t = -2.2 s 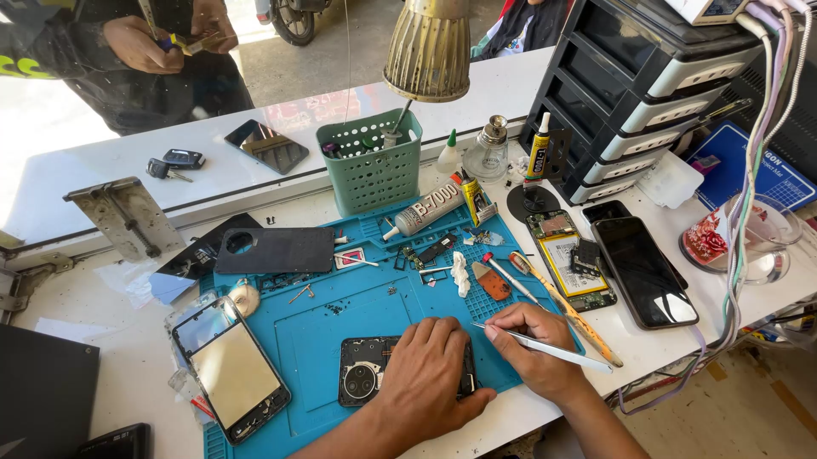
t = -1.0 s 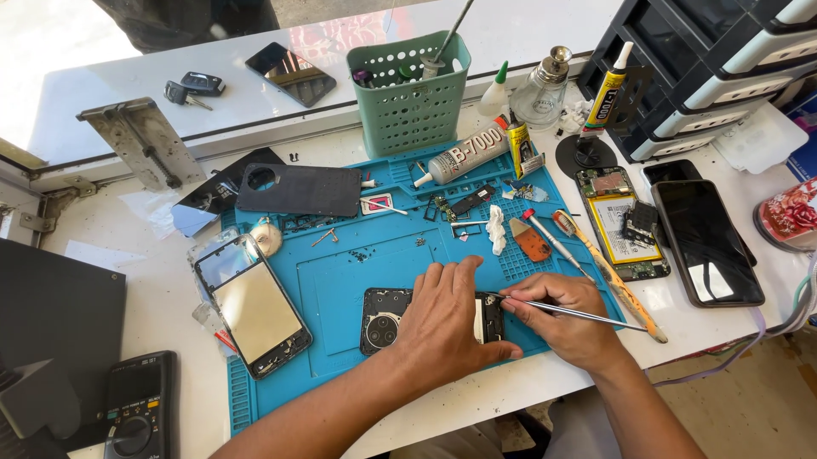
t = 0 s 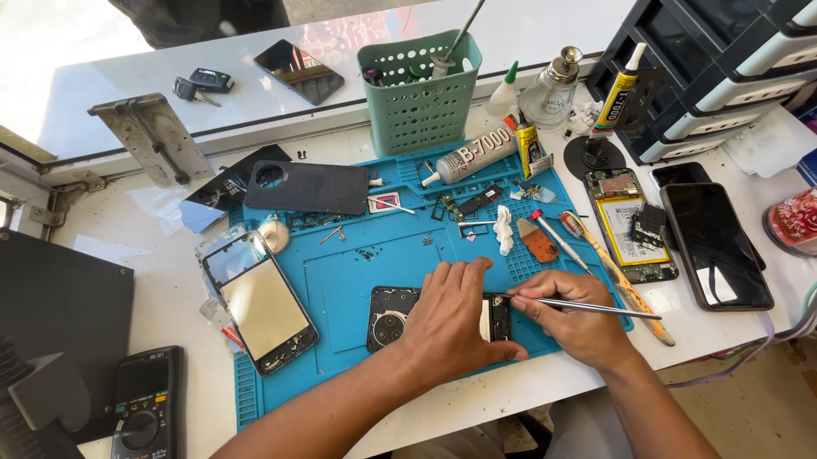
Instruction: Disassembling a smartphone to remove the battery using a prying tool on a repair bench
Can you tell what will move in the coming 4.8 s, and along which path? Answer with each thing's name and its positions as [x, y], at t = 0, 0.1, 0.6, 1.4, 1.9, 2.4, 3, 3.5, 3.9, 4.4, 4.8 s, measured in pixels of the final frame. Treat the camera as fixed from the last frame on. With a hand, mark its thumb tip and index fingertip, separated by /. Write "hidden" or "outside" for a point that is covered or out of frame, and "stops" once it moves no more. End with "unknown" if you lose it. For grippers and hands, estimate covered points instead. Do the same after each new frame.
left hand: [527, 357]/[489, 261] [527, 358]/[490, 264] [529, 358]/[490, 265] [529, 358]/[491, 267] [483, 294]/[492, 292] [482, 293]/[483, 288] [477, 273]/[478, 282] [509, 373]/[496, 301] [438, 371]/[452, 294] [437, 358]/[454, 294] [456, 338]/[445, 298]

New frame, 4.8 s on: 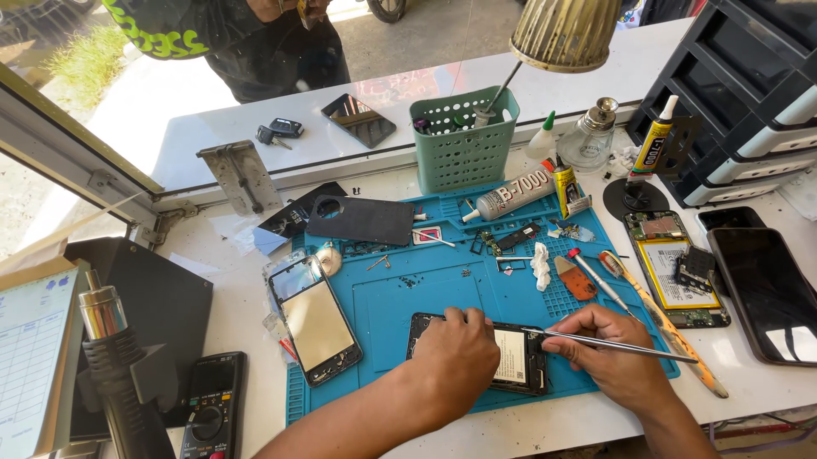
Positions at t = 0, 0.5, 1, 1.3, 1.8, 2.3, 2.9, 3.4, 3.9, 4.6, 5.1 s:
left hand: [490, 367]/[480, 328] [489, 356]/[489, 323] [500, 323]/[483, 324] [500, 326]/[484, 322] [496, 331]/[490, 319] [486, 319]/[483, 331] [472, 387]/[479, 330] [455, 364]/[458, 325] [474, 374]/[473, 325] [495, 339]/[497, 327] [500, 334]/[505, 327]
right hand: [546, 344]/[557, 337] [546, 342]/[557, 335] [546, 340]/[556, 335] [546, 339]/[555, 335] [545, 337]/[553, 332] [550, 335]/[557, 329] [545, 349]/[556, 336] [545, 336]/[552, 334] [536, 337]/[543, 341] [536, 338]/[540, 334] [541, 335]/[549, 337]

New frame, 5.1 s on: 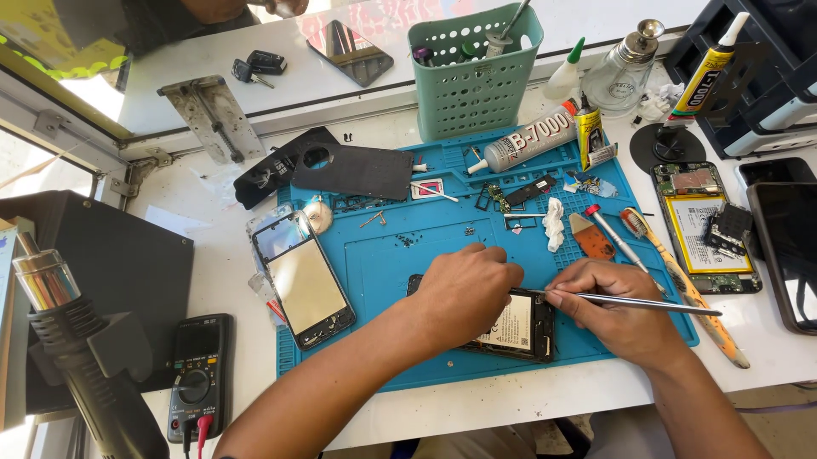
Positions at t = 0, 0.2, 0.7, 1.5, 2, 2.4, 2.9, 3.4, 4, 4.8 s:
slim metal prying tool: [631, 302] [626, 306] [632, 301] [621, 311] [611, 310] [614, 307] [626, 304] stops
left hand: [505, 296]/[511, 289] [507, 300]/[507, 289] [503, 299]/[509, 287] [504, 300]/[510, 289] [507, 297]/[508, 289] [521, 282]/[516, 287] [520, 278]/[506, 283] [512, 273]/[504, 279] [516, 262]/[509, 266] [551, 395]/[569, 404]

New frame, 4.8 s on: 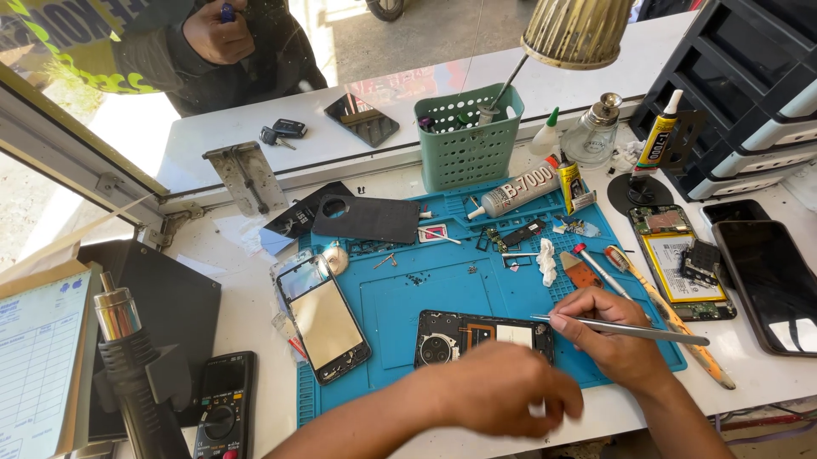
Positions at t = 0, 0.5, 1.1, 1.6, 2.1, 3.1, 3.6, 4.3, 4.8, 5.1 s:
slim metal prying tool: [619, 329] [619, 328] [618, 327] [619, 332] [621, 332] [647, 398] [635, 414] [636, 417] [635, 415] [628, 413]
opened black smartphone with white battery label: [484, 347] [484, 347] [484, 347] [490, 352] [500, 367] [496, 357] [498, 360] stops
right hand: [554, 321]/[559, 323] [554, 318]/[560, 320] [554, 319]/[561, 319] [556, 323]/[563, 323] [556, 323]/[561, 323] [575, 370]/[581, 362] [568, 372]/[582, 382] [571, 383]/[583, 387] stops

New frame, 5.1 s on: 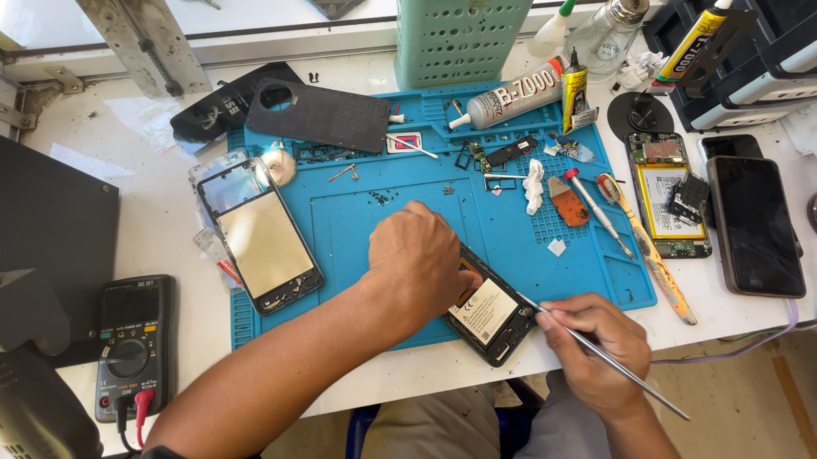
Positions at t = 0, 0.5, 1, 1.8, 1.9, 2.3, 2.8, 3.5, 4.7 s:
slim metal prying tool: [600, 354] [620, 370] [589, 340] [593, 328] [594, 329] [592, 332] [583, 326] [569, 349] [580, 357]
left hand: [487, 279]/[427, 265] [487, 280]/[429, 269] [483, 272]/[429, 274] [472, 265]/[428, 270] [471, 265]/[428, 270] [475, 269]/[428, 270] [472, 268]/[428, 271] [476, 285]/[492, 272] [492, 266]/[484, 283]
right hand: [543, 319]/[554, 323] [558, 327]/[570, 336] [527, 306]/[536, 310] [525, 300]/[535, 300] [527, 301]/[538, 301] [526, 302]/[537, 307] [517, 298]/[526, 301] [509, 302]/[518, 302] [521, 308]/[532, 306]

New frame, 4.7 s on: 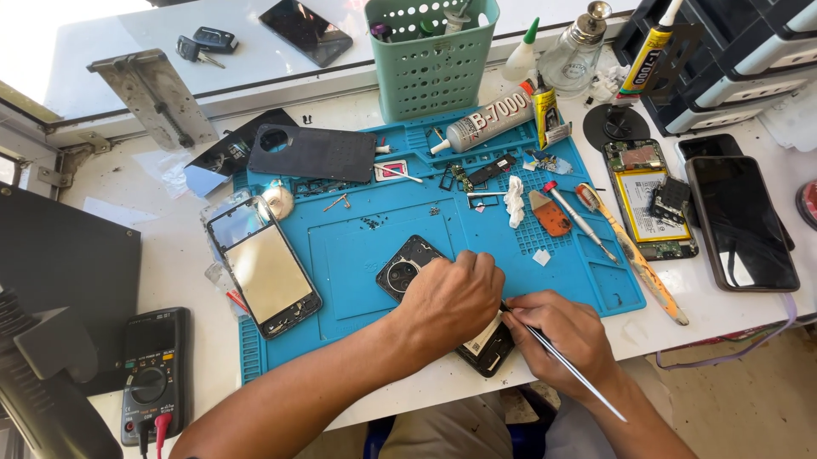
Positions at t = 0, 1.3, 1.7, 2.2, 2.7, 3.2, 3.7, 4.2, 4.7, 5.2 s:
slim metal prying tool: [564, 363] [542, 378] [538, 372] [532, 358] [537, 368] [542, 372] [543, 374] [528, 360] [521, 347] [534, 369]
left hand: [481, 281]/[475, 298] [480, 266]/[469, 269] [461, 244]/[460, 253] [463, 231]/[463, 242] [457, 241]/[459, 245] [475, 263]/[478, 275] [475, 281]/[458, 289] [453, 281]/[459, 285] [465, 259]/[444, 278] [452, 244]/[452, 259]
right hand: [506, 319]/[516, 317] [498, 322]/[507, 324] [497, 324]/[507, 327] [494, 328]/[503, 325] [494, 326]/[504, 325] [495, 324]/[507, 325] [500, 321]/[509, 325] [496, 324]/[505, 324] stops

